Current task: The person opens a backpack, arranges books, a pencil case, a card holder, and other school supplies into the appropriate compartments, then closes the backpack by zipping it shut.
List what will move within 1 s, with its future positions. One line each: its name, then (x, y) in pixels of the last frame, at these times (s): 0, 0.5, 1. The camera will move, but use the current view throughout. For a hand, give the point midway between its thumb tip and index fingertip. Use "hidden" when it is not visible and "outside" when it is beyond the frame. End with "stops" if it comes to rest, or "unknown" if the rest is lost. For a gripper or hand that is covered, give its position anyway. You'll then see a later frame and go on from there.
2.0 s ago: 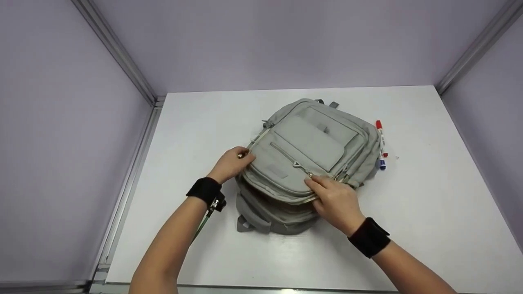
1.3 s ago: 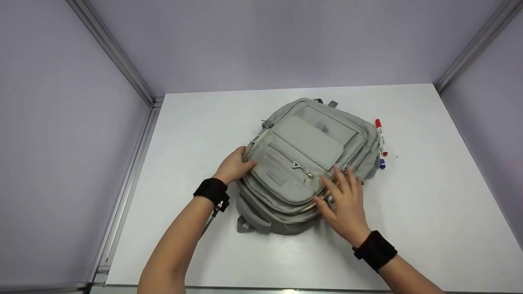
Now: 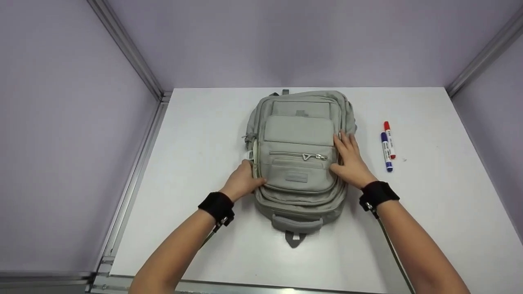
left hand: (260, 171) (261, 173) (248, 141)
right hand: (334, 149) (335, 148) (324, 139)

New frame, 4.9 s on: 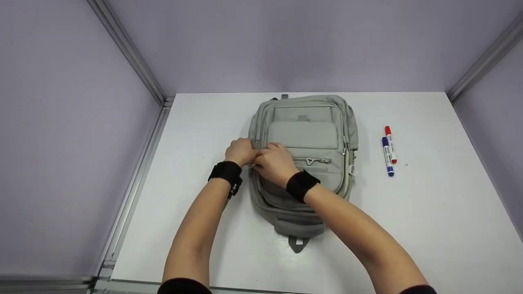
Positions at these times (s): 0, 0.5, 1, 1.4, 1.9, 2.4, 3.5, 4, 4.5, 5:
left hand: (256, 152) (253, 152) (255, 153) (253, 175) (258, 177) (258, 173) (257, 173) (260, 178) (266, 191) (264, 191)
right hand: (256, 165) (258, 180) (264, 182) (262, 175) (263, 181) (262, 185) (271, 203) (276, 198) (274, 198) (287, 201)

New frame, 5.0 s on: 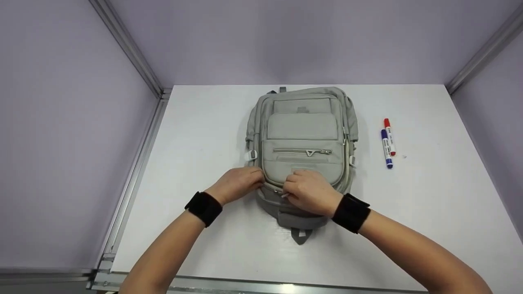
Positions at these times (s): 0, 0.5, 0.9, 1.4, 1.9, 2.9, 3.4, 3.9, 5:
left hand: (263, 183) (265, 182) (287, 194) (287, 194) (280, 191) (276, 189) (280, 189) (297, 192) (300, 190)
right hand: (287, 192) (296, 194) (292, 194) (289, 200) (295, 198) (317, 193) (310, 198) (313, 197) (323, 196)

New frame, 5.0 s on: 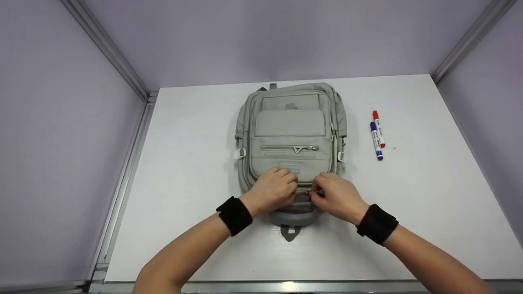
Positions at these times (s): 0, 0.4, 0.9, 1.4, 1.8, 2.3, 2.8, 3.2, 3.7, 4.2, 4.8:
left hand: (292, 188) (291, 190) (290, 190) (297, 190) (325, 181) (331, 175) (330, 180) (329, 182) (328, 183) (326, 183) (309, 176)
right hand: (315, 192) (324, 190) (334, 184) (340, 179) (340, 179) (345, 169) (346, 150) (344, 133) (341, 128) (339, 127) (336, 138)

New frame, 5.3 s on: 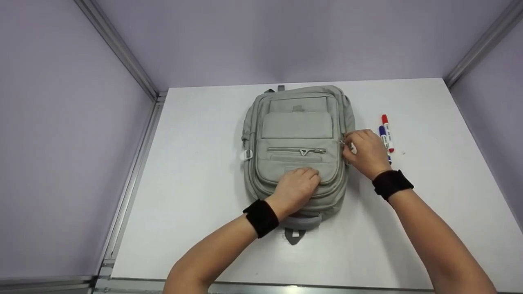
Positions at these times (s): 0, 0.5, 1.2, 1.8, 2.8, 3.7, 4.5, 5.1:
left hand: (315, 179) (314, 179) (316, 179) (318, 180) (320, 186) (279, 185) (253, 177) (252, 178)
right hand: (346, 144) (348, 155) (345, 178) (335, 190) (328, 179) (328, 179) (319, 181) (283, 178)

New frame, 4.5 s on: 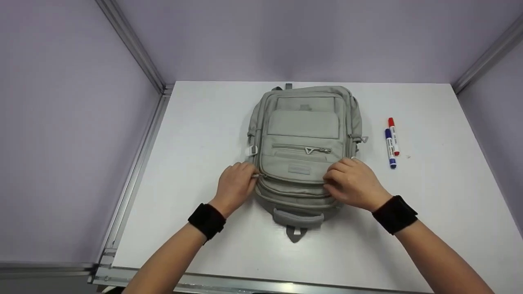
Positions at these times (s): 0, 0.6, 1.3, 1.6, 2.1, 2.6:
left hand: (257, 173) (256, 174) (252, 148) (252, 138) (255, 134) (286, 151)
right hand: (324, 180) (288, 175) (292, 170) (293, 169) (293, 165) (292, 152)

